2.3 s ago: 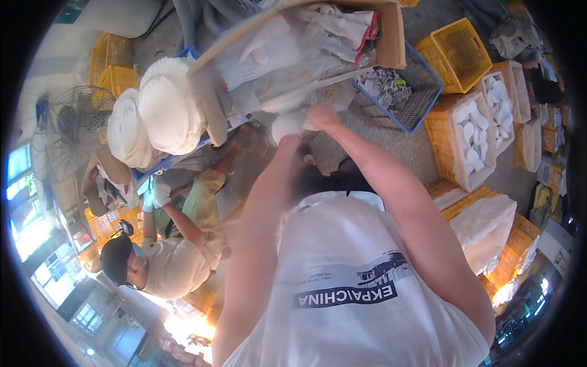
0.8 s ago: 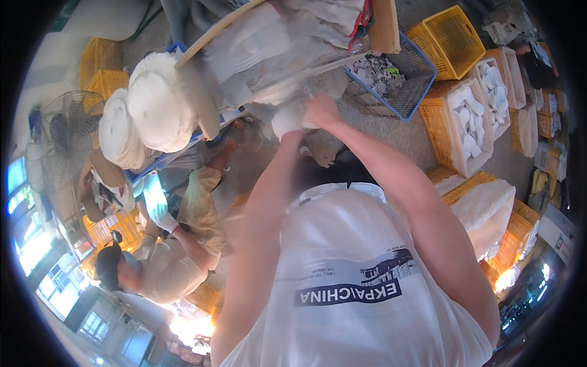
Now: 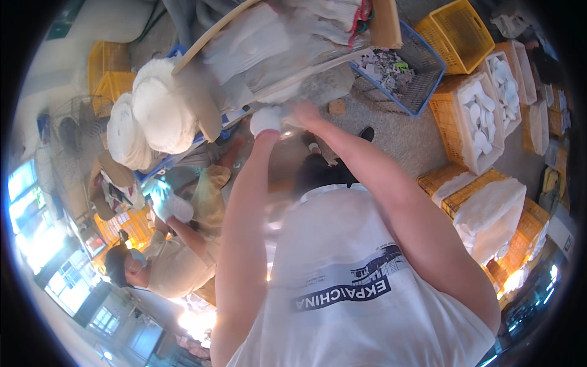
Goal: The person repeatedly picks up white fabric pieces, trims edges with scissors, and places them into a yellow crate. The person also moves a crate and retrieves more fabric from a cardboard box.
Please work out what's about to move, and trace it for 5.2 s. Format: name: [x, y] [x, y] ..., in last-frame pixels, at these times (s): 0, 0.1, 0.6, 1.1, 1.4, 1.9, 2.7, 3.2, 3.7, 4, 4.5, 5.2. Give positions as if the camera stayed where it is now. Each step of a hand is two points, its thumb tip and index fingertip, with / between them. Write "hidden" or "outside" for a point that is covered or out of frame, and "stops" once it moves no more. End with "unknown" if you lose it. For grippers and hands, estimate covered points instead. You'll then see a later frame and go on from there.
round white cloth pad: [291, 120] [294, 117] [287, 120] [301, 107] [322, 128] [301, 112] [320, 116] [361, 122] [388, 128] [409, 117] [376, 113] [370, 125]
dark metal scissors: hidden hidden hidden hidden [312, 115] [312, 108] [311, 96] [349, 105] [366, 126] [373, 112] [359, 130] [353, 118]
left hand: [276, 114]/[280, 112] [280, 112]/[281, 111] [273, 114]/[273, 114] [292, 109]/[288, 107] [307, 126]/[306, 120] [283, 109]/[283, 109] [303, 110]/[304, 107] [340, 110]/[341, 109] [362, 130]/[359, 128] [376, 120]/[370, 131] [376, 141]/[376, 147] [349, 129]/[348, 120]
right hand: [294, 110]/[294, 108] [295, 108]/[297, 107] [292, 114]/[292, 114] [301, 100]/[303, 98] [320, 116]/[323, 113] [299, 104]/[301, 106] [318, 103]/[323, 106] [376, 102]/[368, 118] [403, 108]/[402, 120] [429, 102]/[411, 106] [373, 118]/[376, 98] [369, 118]/[376, 116]

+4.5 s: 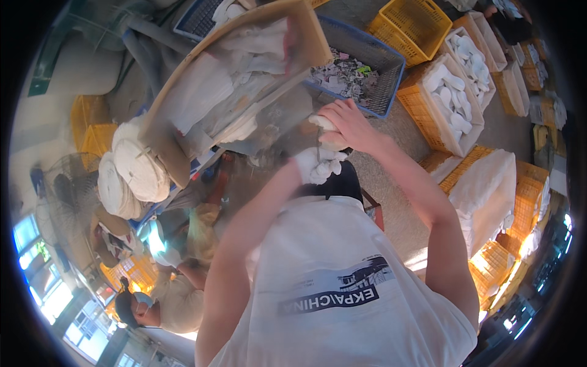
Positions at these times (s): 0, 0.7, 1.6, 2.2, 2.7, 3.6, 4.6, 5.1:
round white cloth pad: [327, 130] [332, 140] [271, 151] [264, 144] [260, 145] [255, 148] [264, 140] [269, 136]
dark metal scissors: [319, 149] [313, 138] hidden hidden hidden hidden hidden hidden
left hand: [338, 155]/[339, 160] [311, 149]/[309, 141] [254, 150]/[260, 144] [255, 150]/[252, 139] [250, 141]/[248, 144] [247, 146]/[244, 146] [258, 135]/[258, 133] [267, 136]/[259, 136]
right hand: [325, 135]/[324, 115] [328, 134]/[337, 130] [269, 144]/[276, 141] [260, 139]/[264, 138] [257, 143]/[261, 140] [262, 151]/[260, 148] [265, 130]/[267, 130] [264, 131]/[270, 131]

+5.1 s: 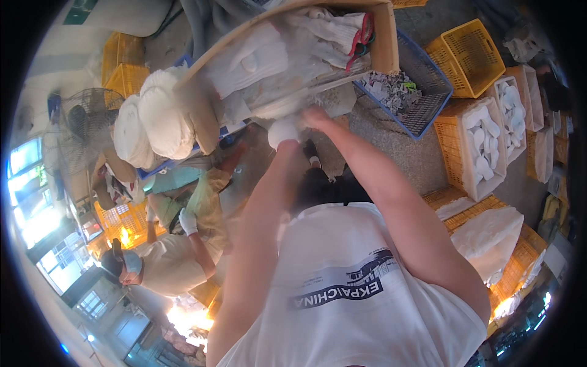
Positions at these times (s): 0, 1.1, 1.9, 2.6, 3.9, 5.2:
round white cloth pad: [303, 123] [288, 138] [293, 135] [296, 132] [291, 137] [433, 132]
left hand: [304, 123]/[295, 120] [281, 139]/[279, 129] [299, 116]/[296, 118] [291, 132]/[287, 125] [285, 145]/[283, 133] [364, 136]/[365, 132]
right hand: [300, 117]/[305, 118] [290, 132]/[292, 127] [301, 117]/[303, 113] [295, 126]/[300, 123] [290, 135]/[296, 132] [433, 126]/[431, 129]

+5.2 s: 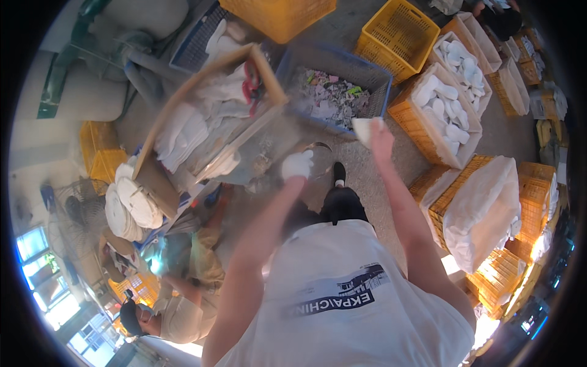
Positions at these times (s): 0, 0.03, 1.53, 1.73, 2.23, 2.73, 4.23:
round white cloth pad: [365, 130] [372, 129] [134, 276] [124, 255] [126, 217] [123, 212] hidden
left hand: [309, 160]/[310, 155] [312, 155]/[313, 152] [143, 255]/[147, 253] [132, 236]/[139, 236] [127, 198]/[119, 192] [132, 233]/[126, 224] [323, 254]/[316, 258]
right hand: [366, 124]/[369, 127] [376, 123]/[377, 126] [146, 250]/[136, 231] [127, 233]/[124, 224] [116, 179]/[111, 173] [251, 79]/[243, 69] [295, 89]/[300, 80]

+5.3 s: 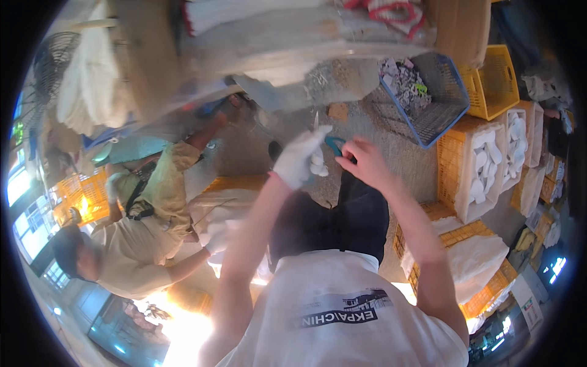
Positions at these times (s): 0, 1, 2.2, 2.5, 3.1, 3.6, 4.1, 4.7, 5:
teal-handled scissors: [330, 143] [330, 121] [300, 92] [303, 91] [303, 85] [304, 82] [305, 82] [308, 80] [311, 82]
left hand: [321, 134]/[329, 133] [319, 112]/[332, 110] [287, 83]/[294, 82] [288, 81]/[296, 81] [288, 81]/[295, 79] [286, 78]/[295, 76] [292, 79]/[297, 82] [292, 77]/[301, 74] [297, 79]/[306, 76]
right hand: [342, 158]/[353, 155] [343, 116]/[331, 110] [292, 84]/[286, 88] [293, 83]/[288, 90] [295, 83]/[288, 92] [295, 80]/[288, 90] [296, 81]/[291, 90] [300, 79]/[295, 90] [305, 79]/[302, 82]

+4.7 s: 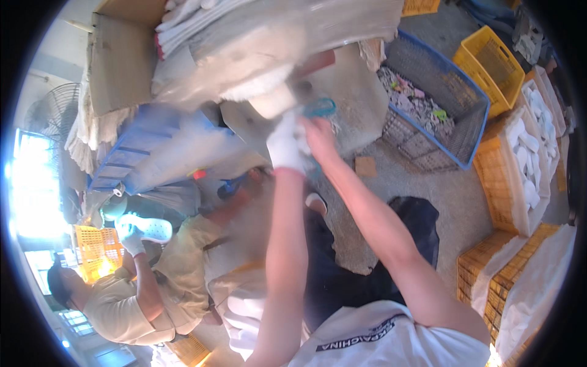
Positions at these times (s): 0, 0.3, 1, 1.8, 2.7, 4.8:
teal-handled scissors: [309, 116] [315, 120] [317, 117] [312, 116] [317, 114] [322, 114]
left hand: [289, 114]/[300, 112] [297, 118]/[306, 114] [304, 115]/[311, 111] [296, 114]/[304, 120] [294, 111]/[305, 108] [306, 120]/[309, 112]
right hand: [299, 116]/[298, 132] [307, 118]/[306, 125] [312, 113]/[312, 122] [304, 114]/[301, 129] [304, 113]/[303, 127] [309, 115]/[308, 114]

